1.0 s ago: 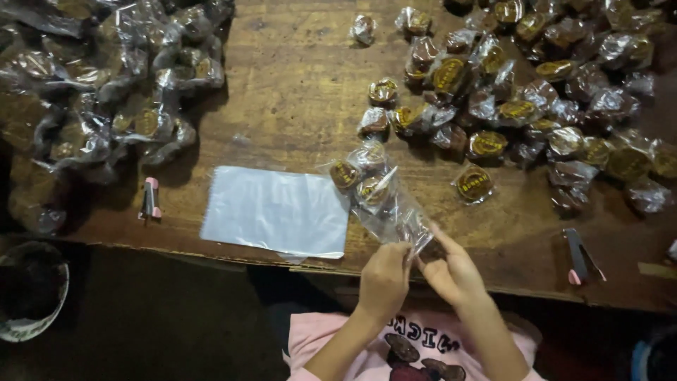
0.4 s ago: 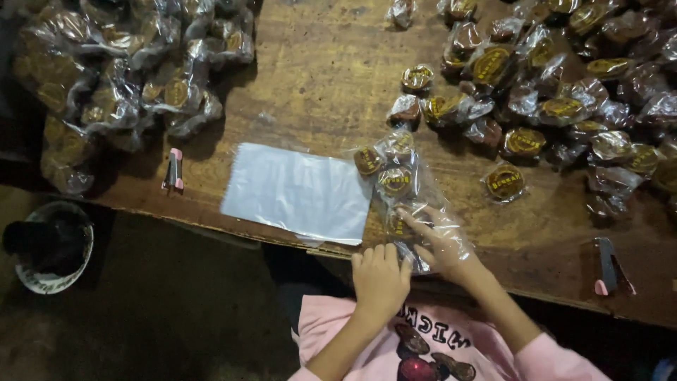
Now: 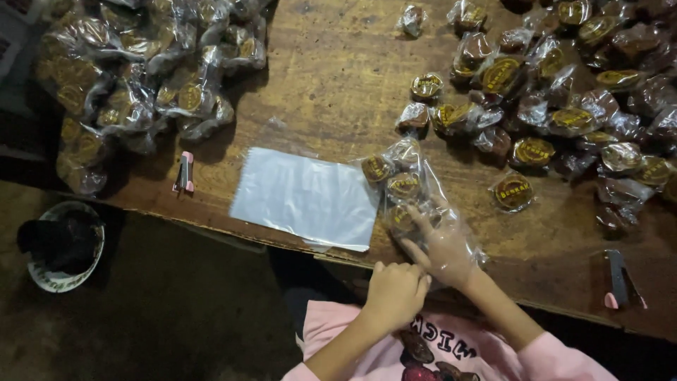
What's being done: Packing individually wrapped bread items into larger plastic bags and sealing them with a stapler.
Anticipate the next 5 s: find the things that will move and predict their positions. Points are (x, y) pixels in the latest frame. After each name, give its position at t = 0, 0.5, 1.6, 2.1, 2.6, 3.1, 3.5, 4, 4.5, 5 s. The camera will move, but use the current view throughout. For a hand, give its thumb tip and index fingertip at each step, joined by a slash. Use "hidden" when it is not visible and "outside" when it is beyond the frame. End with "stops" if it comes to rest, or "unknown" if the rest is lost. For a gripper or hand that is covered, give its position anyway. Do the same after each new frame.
clear plastic bag of wrapped breads: (413, 206) (419, 215) (418, 217) (428, 221) (430, 210) (425, 208) (429, 209) (428, 217) (432, 219) (436, 245)
wrapped bread with yellow label: (513, 193) (513, 193) (454, 160) (499, 282) (452, 214) (447, 202) (446, 196) hidden hidden hidden
left hand: (427, 277)/(420, 280) (409, 206)/(416, 188) (418, 217)/(422, 191) (474, 254)/(485, 229) (509, 248)/(515, 223) (508, 252)/(519, 227) (435, 222)/(451, 199) (437, 226)/(481, 163) (432, 186)/(441, 198) (460, 231)/(455, 217)
right hand: (404, 242)/(408, 206) (405, 239)/(421, 212) (436, 168)/(467, 143) (499, 292)/(476, 264) (480, 231)/(482, 219) (463, 217)/(469, 201) (457, 225)/(459, 212) (459, 217)/(454, 206) (447, 229)/(469, 178) (454, 260)/(454, 247)

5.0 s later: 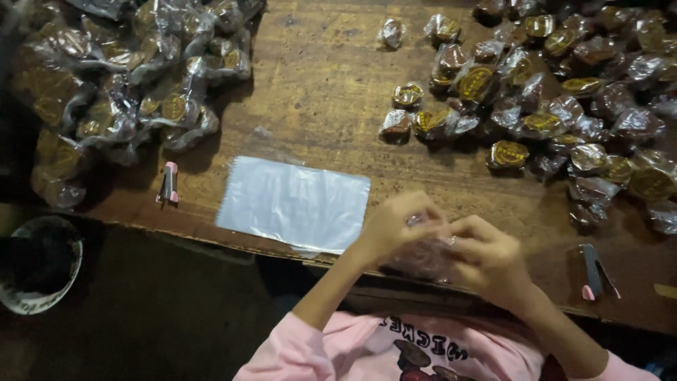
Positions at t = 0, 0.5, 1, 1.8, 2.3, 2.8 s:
clear plastic bag of wrapped breads: (423, 246) (442, 246) (432, 240) (425, 233) (425, 244) (445, 240)
pink and black stapler: (591, 272) (591, 272) (591, 272) (567, 240) (433, 171) (470, 169)
left hand: (446, 231)/(440, 218) (444, 210)/(448, 196) (430, 186)/(420, 182) (415, 187)/(411, 198) (417, 197)/(402, 181) (463, 232)/(407, 188)
right hand: (442, 260)/(441, 246) (448, 218)/(451, 243) (439, 206)/(446, 221) (568, 245)/(565, 241) (414, 165)/(427, 186) (492, 140)/(465, 168)

